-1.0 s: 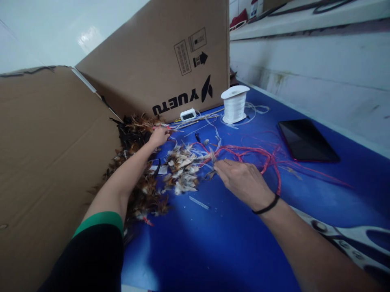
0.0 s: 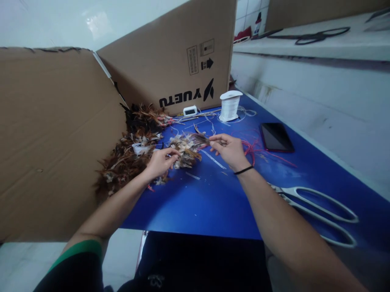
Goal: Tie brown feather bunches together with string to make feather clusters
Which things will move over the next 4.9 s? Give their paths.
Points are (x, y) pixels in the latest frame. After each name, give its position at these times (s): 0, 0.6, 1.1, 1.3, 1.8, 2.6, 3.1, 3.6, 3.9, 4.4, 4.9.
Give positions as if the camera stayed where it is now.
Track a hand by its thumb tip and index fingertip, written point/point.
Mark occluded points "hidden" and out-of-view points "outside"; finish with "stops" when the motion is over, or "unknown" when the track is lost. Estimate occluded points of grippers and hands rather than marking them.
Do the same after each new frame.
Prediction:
brown feather tuft: (200, 140) (203, 134) (197, 136) (190, 141) (141, 150) hidden hidden hidden hidden hidden hidden
left hand: (177, 154)/(180, 153) (183, 143)/(184, 143) (198, 144)/(194, 145) (199, 148)/(197, 147) (140, 153)/(138, 148) (177, 153)/(181, 150) (174, 156)/(179, 154) (190, 164)/(191, 156) (190, 167)/(194, 158) (185, 159)/(185, 155) (177, 156)/(183, 156)
right hand: (211, 142)/(209, 140) (208, 146)/(210, 140) (198, 151)/(201, 150) (194, 154)/(197, 153) (199, 153)/(201, 153) (199, 161)/(195, 158) (197, 159)/(198, 161) (198, 152)/(203, 154) (195, 154)/(199, 155) (197, 166)/(193, 153) (214, 159)/(202, 156)

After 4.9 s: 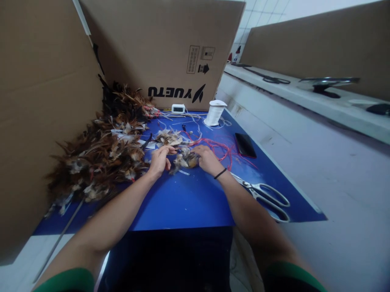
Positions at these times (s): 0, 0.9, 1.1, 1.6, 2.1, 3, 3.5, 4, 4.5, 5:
tan and grey feather bunch: hidden (175, 169) (175, 169) (177, 168) (182, 155) (185, 153) (185, 154) (193, 157) (211, 175) (207, 172)
left hand: (169, 150)/(174, 150) (171, 153)/(173, 152) (175, 157)/(178, 155) (175, 172)/(172, 168) (179, 160)/(175, 163) (184, 159)/(178, 156) (186, 159)/(182, 161) (189, 164)/(189, 172) (197, 182)/(205, 180) (194, 179)/(201, 177)
right hand: (201, 157)/(190, 153) (190, 159)/(192, 160) (191, 158)/(192, 157) (194, 150)/(197, 151) (191, 150)/(193, 151) (181, 158)/(184, 159) (182, 158)/(185, 159) (193, 147)/(190, 152) (159, 160)/(155, 159) (144, 145)/(142, 143)

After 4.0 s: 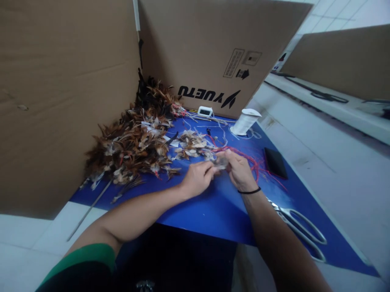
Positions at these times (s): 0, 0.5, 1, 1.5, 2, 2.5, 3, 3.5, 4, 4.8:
tan and grey feather bunch: (221, 163) (242, 187) (239, 182) (224, 161) (199, 147) (207, 154) (208, 156) (208, 156) (208, 156) (224, 164)
left hand: (216, 169)/(215, 178) (224, 189)/(232, 189) (223, 186)/(230, 186) (213, 167)/(217, 169) (202, 150)/(201, 155) (209, 157)/(205, 163) (211, 159)/(207, 165) (207, 156)/(204, 163) (208, 159)/(206, 165) (218, 169)/(219, 177)
right hand: (223, 152)/(217, 157) (182, 158)/(178, 156) (172, 140)/(169, 139) (183, 145)/(184, 147) (220, 150)/(220, 152) (213, 153)/(214, 155) (209, 158)/(214, 158) (211, 157)/(217, 154) (210, 157)/(215, 154) (217, 154)/(217, 153)

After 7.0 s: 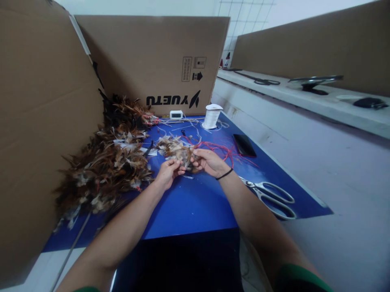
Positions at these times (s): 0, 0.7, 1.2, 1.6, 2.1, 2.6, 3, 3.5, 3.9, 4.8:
tan and grey feather bunch: (184, 155) (173, 150) (185, 155) (184, 156) (185, 156) (172, 147) (173, 148) (183, 157) (183, 156) (169, 146)
left hand: (183, 161)/(182, 164) (177, 156)/(177, 158) (184, 160)/(184, 164) (182, 161)/(182, 165) (182, 162)/(184, 167) (170, 153)/(172, 157) (173, 154)/(174, 158) (184, 159)/(183, 167) (185, 159)/(185, 167) (168, 150)/(169, 154)
right hand: (193, 152)/(193, 155) (195, 157)/(196, 161) (186, 158)/(191, 161) (185, 158)/(192, 162) (185, 159)/(189, 163) (184, 185)/(188, 184) (187, 185)/(187, 188) (185, 160)/(190, 156) (186, 159)/(189, 156) (183, 172)/(182, 172)

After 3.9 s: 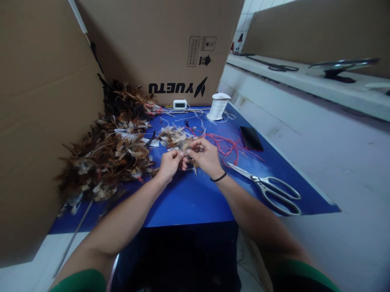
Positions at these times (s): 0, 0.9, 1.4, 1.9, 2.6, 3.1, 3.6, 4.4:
tan and grey feather bunch: (186, 147) (171, 137) (175, 139) (177, 140) (184, 147) (186, 147) (185, 147) (179, 144)
left hand: (187, 151)/(187, 159) (170, 141)/(171, 145) (174, 145)/(176, 149) (177, 147)/(178, 152) (180, 152)/(183, 158) (177, 155)/(182, 159) (174, 154)/(179, 159) (179, 151)/(179, 157)
right hand: (189, 151)/(192, 147) (185, 164)/(184, 163) (191, 148)/(193, 149) (192, 148)/(191, 146) (191, 152)/(186, 152) (190, 152)/(189, 157) (195, 145)/(193, 144) (200, 140)/(199, 137)

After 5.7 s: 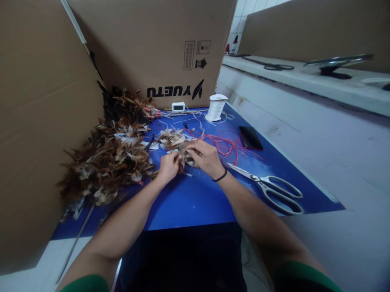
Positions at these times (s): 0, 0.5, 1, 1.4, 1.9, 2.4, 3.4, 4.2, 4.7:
tan and grey feather bunch: (183, 150) (184, 150) (182, 147) (185, 148) (186, 148) (180, 145) (179, 143) (165, 136) (170, 138)
left hand: (182, 156)/(182, 164) (182, 156)/(182, 165) (180, 153)/(181, 160) (181, 154)/(182, 162) (181, 154)/(181, 161) (181, 151)/(181, 158) (181, 151)/(181, 156) (169, 141)/(170, 148) (171, 144)/(173, 149)
right hand: (190, 151)/(186, 151) (190, 149)/(187, 149) (199, 150)/(197, 149) (185, 155)/(188, 152) (193, 146)/(195, 149) (183, 164)/(184, 162) (195, 156)/(198, 161) (197, 158)/(193, 160) (192, 163)/(193, 165)

